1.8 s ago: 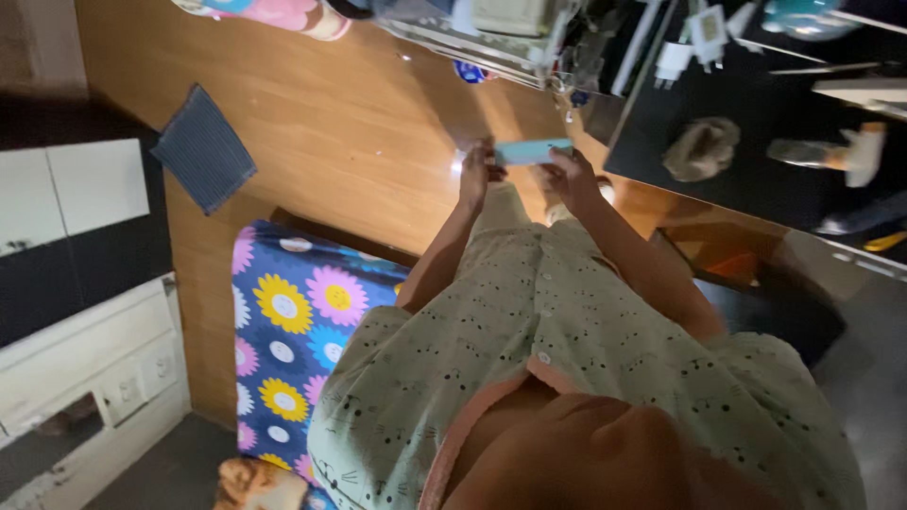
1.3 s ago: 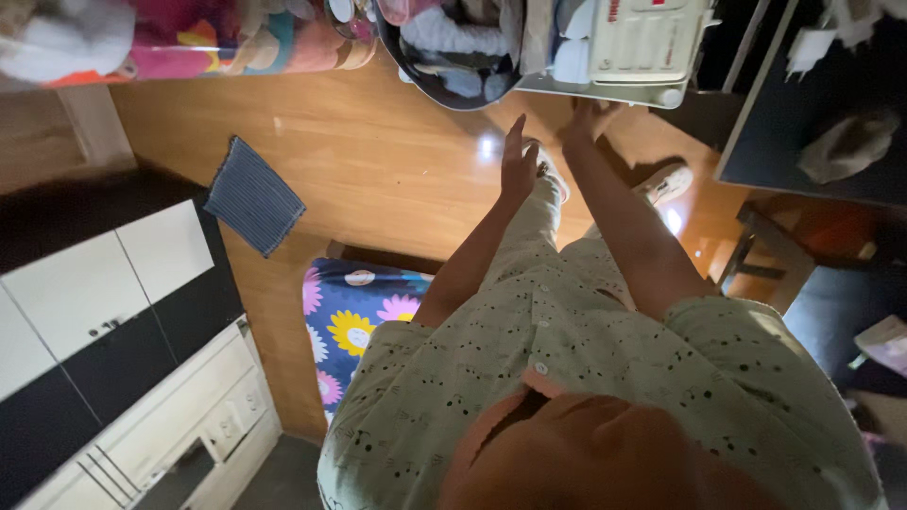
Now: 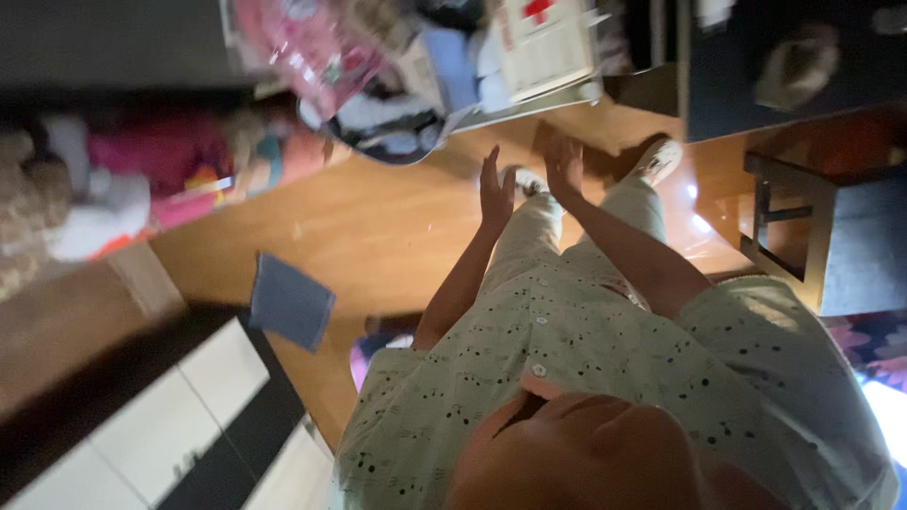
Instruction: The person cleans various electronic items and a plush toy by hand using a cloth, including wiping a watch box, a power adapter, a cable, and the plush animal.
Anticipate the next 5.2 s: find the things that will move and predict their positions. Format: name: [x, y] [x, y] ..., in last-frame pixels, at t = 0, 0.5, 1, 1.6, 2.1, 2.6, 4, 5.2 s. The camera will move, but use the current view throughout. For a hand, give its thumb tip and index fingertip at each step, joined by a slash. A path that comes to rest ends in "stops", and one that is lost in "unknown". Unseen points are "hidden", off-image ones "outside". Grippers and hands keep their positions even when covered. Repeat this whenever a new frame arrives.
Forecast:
dark blue folded umbrella: outside outside outside outside [895, 45] [858, 117] [663, 200] hidden
left hand: [515, 170]/[500, 148] [676, 150]/[677, 115] [796, 102]/[795, 73] [795, 85]/[772, 63] [870, 88]/[830, 55] [887, 153]/[868, 113] [676, 204]/[676, 169] [527, 117]/[504, 91]
right hand: [547, 147]/[560, 126] [762, 155]/[767, 144] [864, 69]/[905, 56] [796, 44]/[852, 16] [829, 137]/[844, 103] [847, 189]/[864, 129] [720, 191]/[730, 169] [569, 90]/[577, 84]

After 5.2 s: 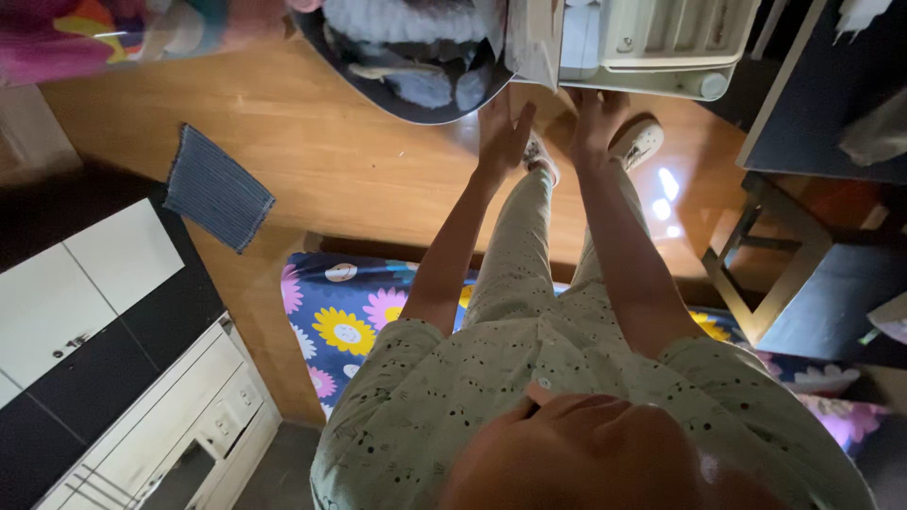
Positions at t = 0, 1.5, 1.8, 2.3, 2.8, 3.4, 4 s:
left hand: [533, 107]/[509, 70] [532, 85]/[519, 40] [600, 111]/[609, 60] [793, 107]/[833, 40] outside outside outside
right hand: [590, 76]/[601, 67] [569, 81]/[594, 55] [657, 113]/[683, 92] [846, 125]/[881, 107] outside outside outside

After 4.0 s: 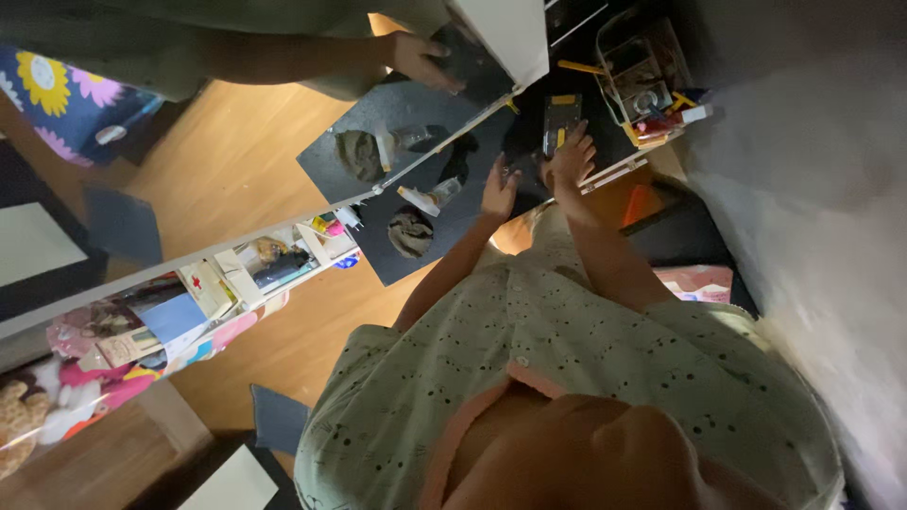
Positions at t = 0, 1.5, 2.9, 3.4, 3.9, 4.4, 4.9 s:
grey cleaning cloth: [410, 232] [562, 241] [427, 383] [389, 446] [363, 474] [355, 451] [336, 460]
black and yellow box-shaped device: [563, 125] [502, 269] [462, 347] [467, 343] [481, 340] [493, 343] [495, 369]
left hand: [520, 168]/[504, 148] [453, 289]/[487, 284] [366, 400]/[409, 379] [368, 394]/[410, 375] [376, 388]/[420, 372] [390, 384]/[438, 374] [444, 433]/[433, 393]
right hand: [541, 155]/[590, 117] [538, 270]/[547, 245] [471, 357]/[458, 363] [449, 408]/[443, 415] [450, 443]/[445, 446] [446, 420]/[441, 424] [435, 410]/[433, 412]

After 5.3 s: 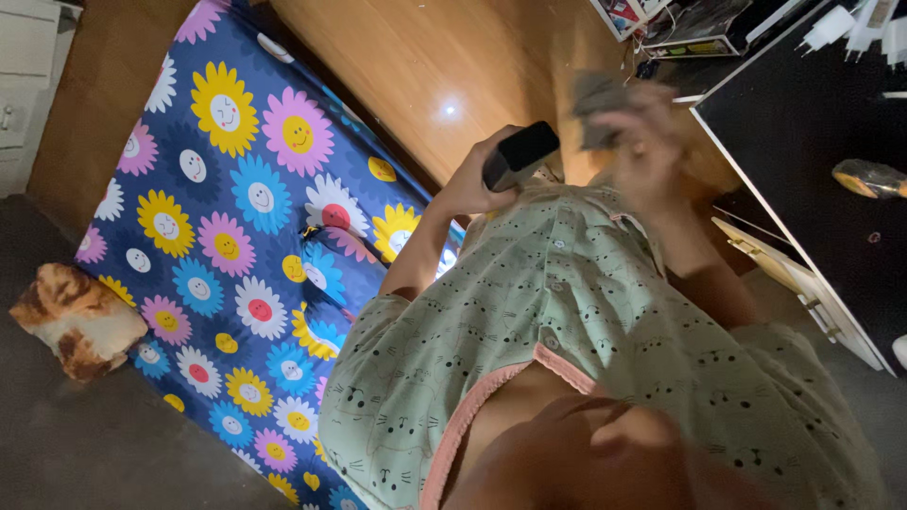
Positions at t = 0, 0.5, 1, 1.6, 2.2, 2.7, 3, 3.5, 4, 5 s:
grey cleaning cloth: [601, 109] [613, 111] [760, 69] outside outside stops
black and yellow box-shaped device: [519, 156] [532, 132] [595, 76] [687, 7] outside outside hidden hidden hidden hidden
left hand: [517, 193]/[530, 139] [499, 97]/[544, 99] [603, 60]/[611, 67] outside outside outside outside outside outside outside
right hand: [617, 136]/[597, 127] [615, 128]/[595, 120] [724, 90]/[737, 75] [796, 11]/outside [687, 4]/outside outside outside outside outside outside

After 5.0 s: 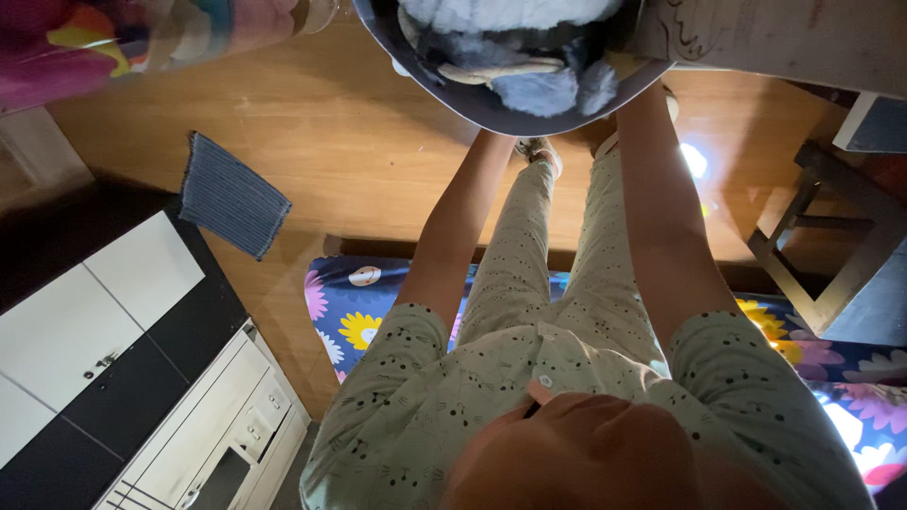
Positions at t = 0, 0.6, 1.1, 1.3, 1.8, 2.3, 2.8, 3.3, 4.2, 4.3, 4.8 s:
grey cleaning cloth: outside outside outside outside outside outside outside outside [874, 137] [817, 202] outside
left hand: [524, 53]/[531, 53] [520, 52]/[529, 46] [509, 52]/[519, 41] [505, 50]/[517, 38] [518, 52]/[529, 37] [557, 33]/[558, 22] [574, 101]/[566, 54] [680, 98]/[685, 46] [705, 120]/[720, 82] [679, 136]/[684, 112] [543, 263]/[538, 258]
right hand: [618, 2]/outside outside outside outside [635, 3]/outside [645, 40]/[650, 23] [629, 87]/[633, 72] [753, 72]/[785, 43] [746, 117]/[750, 100] [717, 132]/[721, 114] [596, 214]/[575, 204]

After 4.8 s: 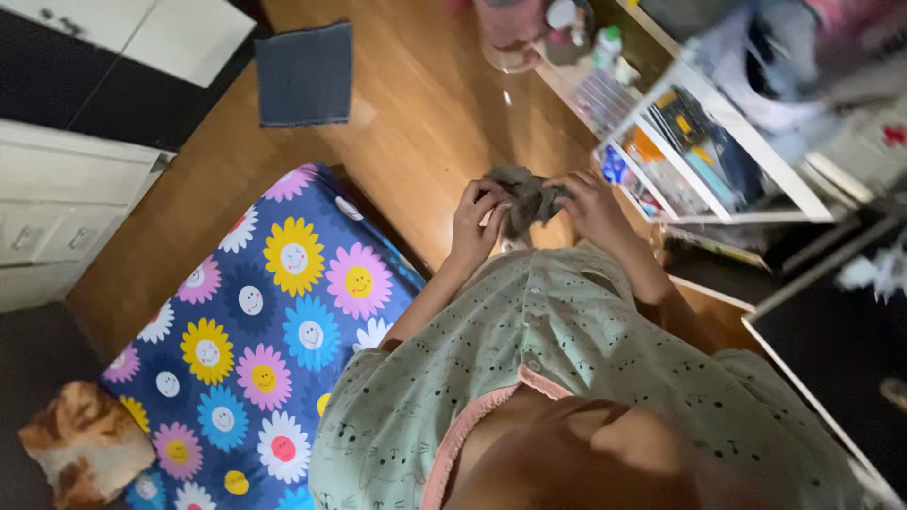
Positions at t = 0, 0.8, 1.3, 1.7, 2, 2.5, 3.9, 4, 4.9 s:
grey cleaning cloth: [523, 200] [482, 152] [362, 116] [529, 160] [539, 174] [592, 131] [474, 213] [466, 210] [434, 156]
orange and white plush cat: hidden hidden hidden outside outside outside [190, 77] [204, 102] [285, 176]
left hand: [508, 205]/[508, 198] [449, 144]/[451, 125] [398, 98]/[390, 74] [312, 14]/outside outside outside [305, 132]/[282, 104] [308, 160]/[285, 136] [321, 220]/[304, 205]
right hand: [556, 201]/[549, 184] [500, 139]/[492, 111] [434, 125]/[451, 28] [539, 194]/[559, 101] [575, 194]/[565, 146] [656, 60]/[625, 73] [495, 166]/[494, 162] [481, 161]/[481, 160] [420, 102]/[420, 111]

